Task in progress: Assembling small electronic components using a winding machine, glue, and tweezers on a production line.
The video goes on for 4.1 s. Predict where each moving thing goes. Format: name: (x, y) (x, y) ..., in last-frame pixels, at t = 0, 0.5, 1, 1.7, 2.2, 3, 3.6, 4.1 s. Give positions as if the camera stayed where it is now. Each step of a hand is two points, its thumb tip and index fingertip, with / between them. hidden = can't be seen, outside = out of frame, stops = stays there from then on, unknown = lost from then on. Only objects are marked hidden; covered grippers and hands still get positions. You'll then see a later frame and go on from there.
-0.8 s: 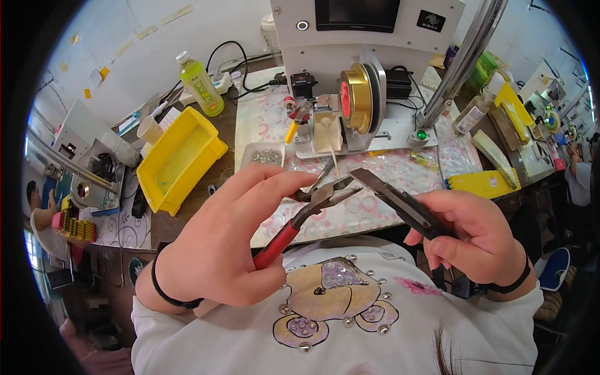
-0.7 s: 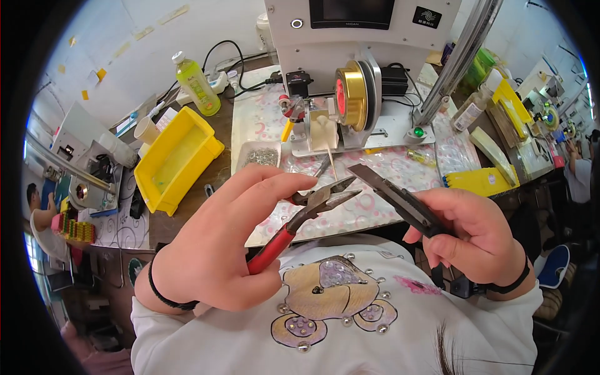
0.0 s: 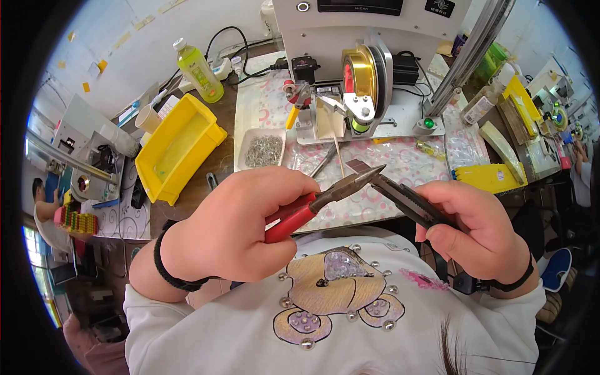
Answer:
red-handled pliers: (317, 200) (315, 200) (309, 212) (156, 170) (168, 201) (196, 191) (195, 195) (192, 204)
black utility knife: (405, 199) (401, 198) (406, 205) (434, 186) (436, 182) (450, 167) (462, 160) (484, 161)
left hand: (273, 235)/(307, 200) (268, 233)/(302, 195) (276, 243)/(311, 231) (146, 179)/(171, 157) (159, 213)/(184, 197) (195, 206)/(193, 197) (198, 202)/(188, 186) (194, 205)/(187, 190)
right hand: (433, 237)/(408, 199) (428, 231)/(406, 197) (421, 233)/(402, 203) (446, 204)/(429, 179) (446, 199)/(433, 174) (456, 188)/(453, 185) (466, 177)/(464, 170) (483, 167)/(486, 157)

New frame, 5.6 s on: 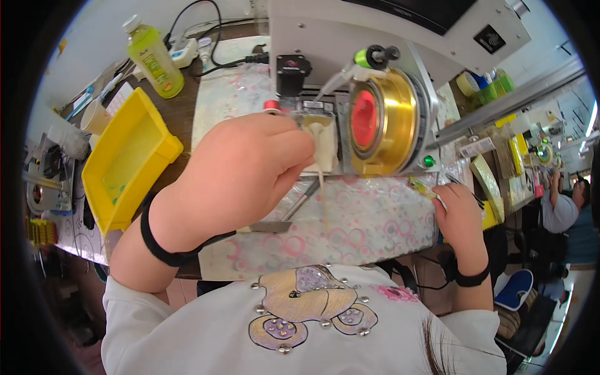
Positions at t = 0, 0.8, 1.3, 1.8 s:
black utility knife: (466, 192) (468, 185) (552, 239) (557, 185)
left hand: (289, 164)/(293, 161) (296, 168)/(305, 163) (302, 173)/(312, 163) (310, 181)/(317, 162)
right hand: (440, 204)/(439, 193) (468, 193)/(478, 171) (576, 229)/(579, 208) (573, 221)/(566, 188)

